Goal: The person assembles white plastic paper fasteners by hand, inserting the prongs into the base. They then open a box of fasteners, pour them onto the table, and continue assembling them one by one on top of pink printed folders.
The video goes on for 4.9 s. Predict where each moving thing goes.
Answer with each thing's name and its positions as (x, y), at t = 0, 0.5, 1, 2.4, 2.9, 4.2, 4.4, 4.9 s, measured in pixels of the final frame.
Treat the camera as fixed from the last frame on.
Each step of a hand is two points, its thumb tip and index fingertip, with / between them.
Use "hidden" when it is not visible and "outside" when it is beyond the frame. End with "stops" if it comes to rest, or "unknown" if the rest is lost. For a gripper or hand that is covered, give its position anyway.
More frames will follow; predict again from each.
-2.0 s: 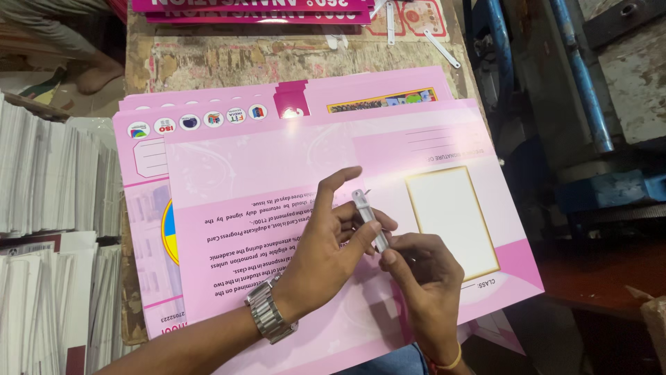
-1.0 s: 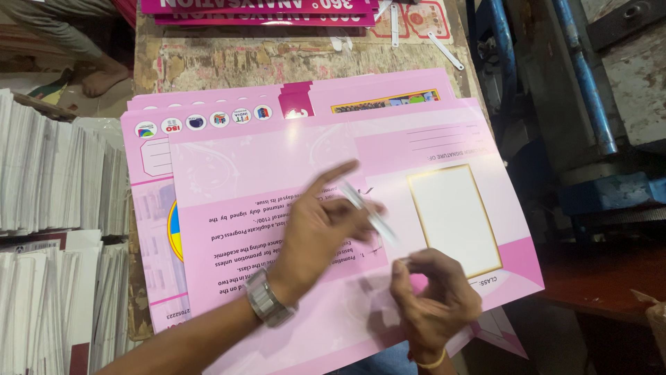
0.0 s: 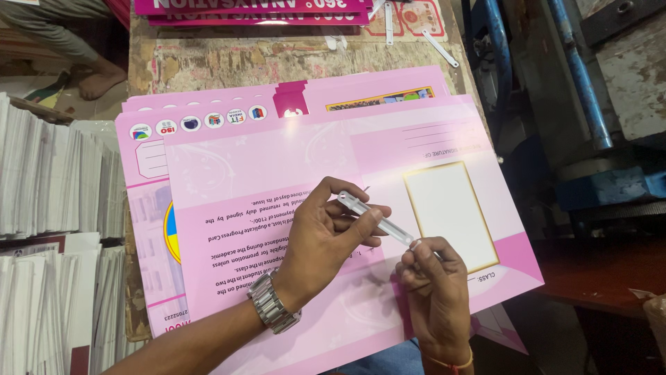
white plastic fastener bar: (378, 219) (379, 224) (380, 229) (384, 239) (382, 246) stops
left hand: (373, 213)/(366, 199) (375, 217)/(366, 206) (376, 223)/(366, 214) (387, 234)/(375, 225) (394, 250)/(383, 238) (384, 240)/(373, 231) (384, 242)/(373, 232) (384, 241)/(375, 237)
right hand: (424, 248)/(418, 249) (421, 244)/(417, 248) (413, 252)/(418, 237) (398, 260)/(414, 245) (404, 268)/(420, 257) (423, 273)/(432, 259) (423, 273)/(432, 259) (416, 268)/(427, 256)

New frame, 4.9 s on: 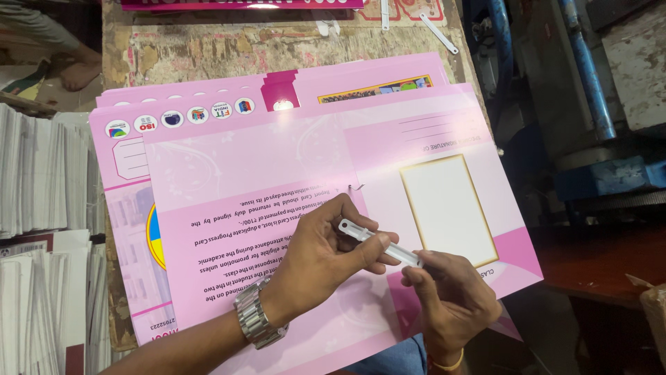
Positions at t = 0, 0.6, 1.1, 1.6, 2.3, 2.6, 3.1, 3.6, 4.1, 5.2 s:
white plastic fastener bar: (382, 245) (382, 245) (385, 248) (376, 232) (378, 235) (368, 224) (373, 215) (374, 222) (370, 233) (362, 226)
left hand: (380, 237)/(370, 232) (379, 239)/(372, 232) (391, 248)/(380, 240) (379, 232)/(380, 222) (383, 237)/(380, 207) (376, 238)/(377, 196) (352, 209)/(350, 175) (347, 198)/(350, 192) (352, 233)/(376, 213) (350, 230)/(358, 216)
right hand: (414, 263)/(425, 250) (414, 270)/(433, 248) (401, 274)/(416, 253) (412, 262)/(429, 243) (396, 268)/(421, 244) (386, 247)/(392, 229) (380, 235)/(380, 205) (376, 233)/(372, 216) (371, 216)/(386, 212) (372, 245)/(387, 240)

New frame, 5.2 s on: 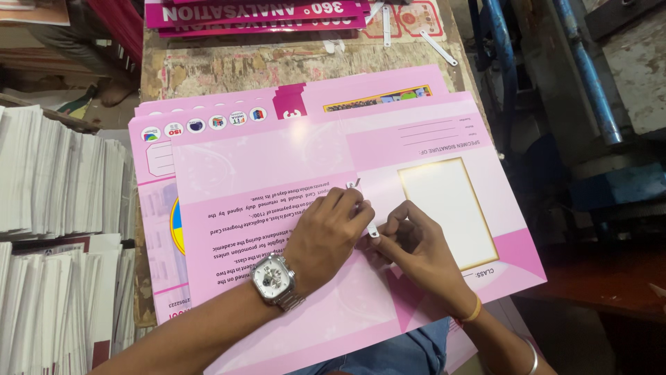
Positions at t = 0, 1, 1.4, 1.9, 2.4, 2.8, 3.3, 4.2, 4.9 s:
left hand: (356, 225)/(363, 211) (360, 235)/(365, 228) (361, 233)/(366, 229) (361, 235)/(365, 225) (341, 209)/(337, 187) (347, 208)/(342, 202) (347, 208)/(341, 202) (345, 202)/(339, 196) (352, 211)/(349, 193)
right hand: (377, 239)/(391, 234) (373, 251)/(374, 238) (374, 259)/(374, 243) (374, 241)/(391, 225) (361, 236)/(384, 212) (363, 191)/(364, 181) (354, 187)/(356, 169) (366, 231)/(357, 201) (363, 226)/(355, 170)

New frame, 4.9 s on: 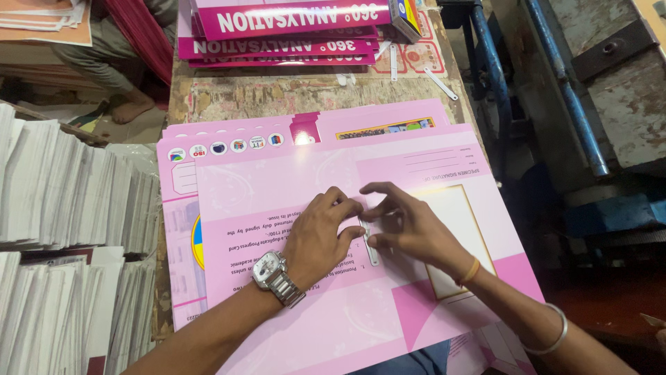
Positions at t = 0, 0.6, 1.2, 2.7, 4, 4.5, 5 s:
white plastic fastener bar: (369, 239) (365, 221) hidden hidden hidden hidden (312, 248)
pink printed folder sheet: (360, 255) (360, 255) (409, 230) (431, 200) (558, 132) (466, 98) (299, 261)
left hand: (360, 230)/(358, 213) (358, 225)/(356, 211) (69, 89)/(70, 85) (206, 184)/(246, 171) (269, 159)/(308, 131) (187, 86)/(274, 53) (221, 190)/(238, 151)
right hand: (370, 245)/(363, 192) (380, 277)/(370, 245) (381, 321)/(376, 305) (497, 288)/(507, 296) (537, 249)/(540, 232) (552, 240)/(554, 219) outside/(337, 373)

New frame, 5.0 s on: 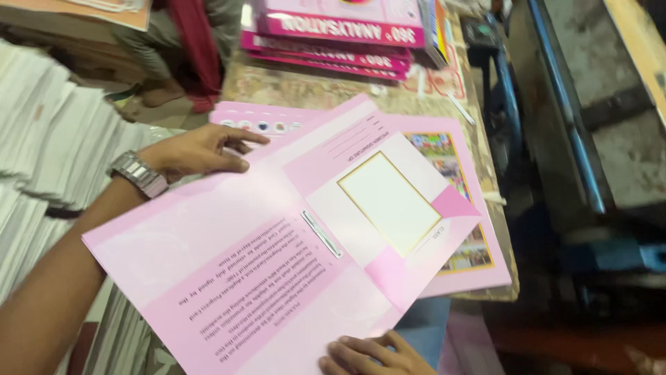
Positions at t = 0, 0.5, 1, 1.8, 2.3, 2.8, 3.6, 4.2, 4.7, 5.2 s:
white plastic fastener bar: (322, 234) (380, 199) (363, 206) (360, 208) (359, 200) (360, 204) (359, 201) (364, 201) (367, 213) (365, 209)
pink printed folder sheet: (307, 245) (366, 219) (356, 225) stops
left hand: (249, 169)/(270, 138) (343, 188)/(362, 169) (358, 205)/(362, 190) (359, 195)/(360, 193) (359, 193)/(361, 192) (348, 191)/(351, 192) (357, 191)/(365, 189) (358, 191)/(358, 185) (361, 187)/(366, 188) (355, 190)/(364, 190)
right hand: (343, 363)/(327, 353) (349, 317)/(328, 286) (366, 225)/(373, 216) (368, 235)/(369, 229) (358, 215)/(368, 209) (357, 220)/(360, 202) (357, 225)/(362, 215) (356, 222)/(365, 213) (395, 199)/(370, 216) (368, 219)/(372, 199)

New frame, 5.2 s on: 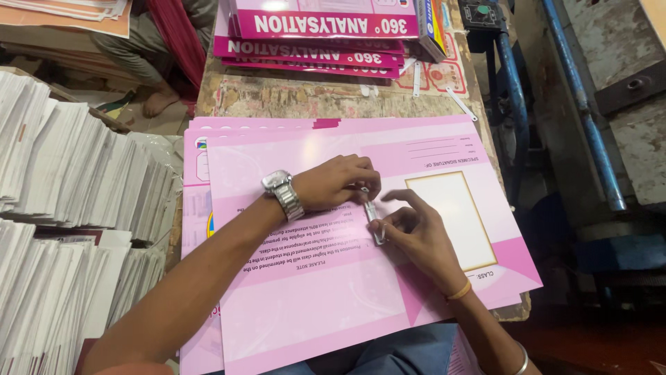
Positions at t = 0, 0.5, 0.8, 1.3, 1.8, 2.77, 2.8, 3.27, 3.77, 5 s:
white plastic fastener bar: (371, 216) (372, 212) (380, 213) (389, 201) (388, 200) (373, 99) stops
pink printed folder sheet: (364, 231) (364, 231) (364, 231) (364, 231) (364, 231) (357, 257) (358, 259) (374, 263) (376, 262) outside
left hand: (361, 193)/(370, 193) (362, 166)/(365, 164) (352, 187)/(359, 166) (356, 165)/(336, 124) (374, 179)/(382, 168) (351, 141)/(337, 132) (352, 142)/(337, 132) (350, 160)/(340, 144) (316, 123)/(322, 123) (210, 111)/(211, 19)
right hand: (376, 225)/(379, 203) (375, 221)/(376, 214) (387, 221)/(386, 195) (402, 212)/(413, 202) (395, 222)/(396, 204) (373, 164)/(377, 134) (372, 164)/(377, 134) (380, 195)/(383, 154) (389, 185)/(396, 150) outside

